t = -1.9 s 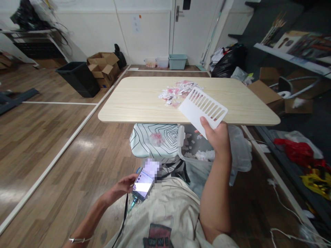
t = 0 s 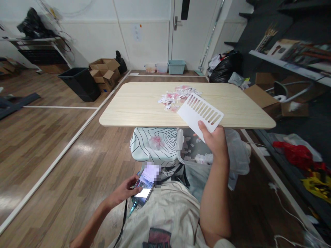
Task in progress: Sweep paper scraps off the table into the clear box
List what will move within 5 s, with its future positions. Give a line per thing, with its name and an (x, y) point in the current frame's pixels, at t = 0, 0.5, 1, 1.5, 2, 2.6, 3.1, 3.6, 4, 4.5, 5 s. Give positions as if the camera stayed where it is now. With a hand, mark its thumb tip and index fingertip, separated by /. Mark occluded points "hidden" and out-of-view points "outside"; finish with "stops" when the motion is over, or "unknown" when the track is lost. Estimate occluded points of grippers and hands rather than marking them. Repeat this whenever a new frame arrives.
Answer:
white slotted plastic scraper: (200, 116) (204, 114) (204, 115) (195, 114) (190, 114) stops
left hand: (143, 188)/(141, 185) (132, 172)/(133, 179) (129, 104)/(127, 108) (142, 98)/(141, 97) (140, 98)/(141, 98) (134, 143)/(143, 145) (138, 141)/(146, 145) (140, 145)/(137, 148) (139, 145)/(137, 146) (142, 143)/(135, 148) (148, 147)/(148, 142)
right hand: (196, 120)/(196, 126) (199, 118)/(198, 122) (200, 119)/(200, 121) (192, 126)/(193, 127) (193, 121)/(190, 120) stops

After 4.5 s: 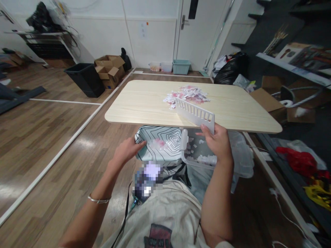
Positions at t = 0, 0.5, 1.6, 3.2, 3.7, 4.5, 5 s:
smartphone with cable: (147, 180) (147, 180) (147, 180) (136, 180) (132, 184) (151, 183) (153, 180)
left hand: (146, 140)/(139, 145) (153, 145)/(152, 140) (162, 150)/(160, 141) (130, 165)/(139, 174) (133, 174)/(135, 180) (152, 171)/(156, 178) (150, 169)/(151, 177)

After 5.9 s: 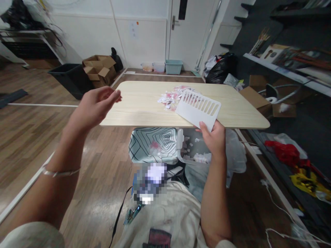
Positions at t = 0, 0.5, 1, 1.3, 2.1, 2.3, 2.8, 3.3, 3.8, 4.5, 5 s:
white slotted plastic scraper: (198, 110) (200, 113) (201, 112) (201, 112) (198, 116) (197, 116) (195, 117) (195, 114) (196, 116) (182, 126) (196, 115)
left hand: (119, 91)/(120, 99) (139, 97)/(137, 98) (138, 97)/(137, 98) (138, 94)/(132, 93) (139, 98)/(137, 100) stops
right hand: (198, 121)/(199, 119) (197, 121)/(199, 129) (200, 120)/(199, 131) (201, 117)/(199, 128) (200, 119)/(201, 128) (199, 120)/(199, 131) (194, 122)/(196, 134) (197, 119)/(196, 132) (195, 121)/(197, 133) (186, 132)/(192, 144) (198, 119)/(199, 129)

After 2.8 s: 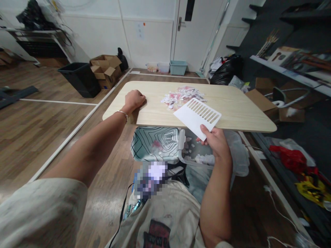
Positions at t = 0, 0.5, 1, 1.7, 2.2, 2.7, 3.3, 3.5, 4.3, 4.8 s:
white slotted plastic scraper: (198, 117) (198, 115) (199, 117) (184, 126) (198, 116) (216, 112) (211, 109) (209, 106) (200, 110) (196, 110)
right hand: (197, 122)/(198, 134) (200, 120)/(198, 133) (198, 121)/(199, 134) (189, 132)/(194, 144) (201, 119)/(201, 129) (215, 118)/(211, 132) (212, 117)/(204, 132) (211, 117)/(203, 125) (201, 119)/(201, 116) (201, 120)/(197, 116)

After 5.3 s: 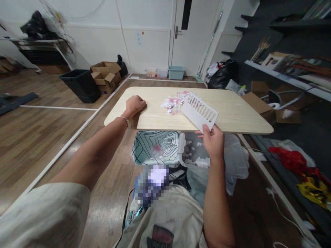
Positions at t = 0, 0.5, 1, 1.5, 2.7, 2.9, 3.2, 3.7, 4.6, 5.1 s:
white slotted plastic scraper: (200, 113) (202, 113) (196, 112) (196, 114) (200, 118) (199, 117) (198, 116) (197, 115) (196, 119) (198, 119)

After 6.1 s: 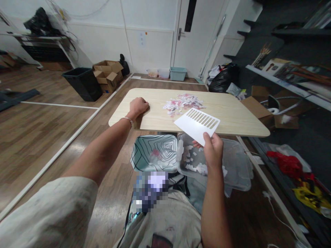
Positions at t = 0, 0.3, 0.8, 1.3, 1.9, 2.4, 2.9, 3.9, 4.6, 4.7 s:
white slotted plastic scraper: (197, 125) (198, 125) (204, 124) (202, 124) (199, 124) (199, 125) (200, 122) (201, 122) (201, 118) (198, 120)
pale green tray with black line pattern: (155, 154) (155, 154) (155, 154) (155, 154) (158, 153) (161, 153) (160, 147) (159, 151) stops
left hand: (146, 104)/(145, 106) (146, 104)/(144, 106) (146, 104)/(144, 106) (153, 110)/(141, 116) (150, 141)/(147, 139) (158, 140)/(152, 140) (158, 135)/(154, 135) (149, 135)/(147, 135) (133, 107)/(129, 108) (137, 107)/(134, 107)
right hand: (201, 130)/(201, 134) (203, 130)/(202, 133) (207, 128)/(204, 134) (206, 129)/(204, 135) (203, 129)/(201, 135) (205, 130)/(203, 136) (207, 126)/(205, 133) (210, 128)/(207, 132) (211, 122)/(208, 128) (208, 121)/(205, 127)

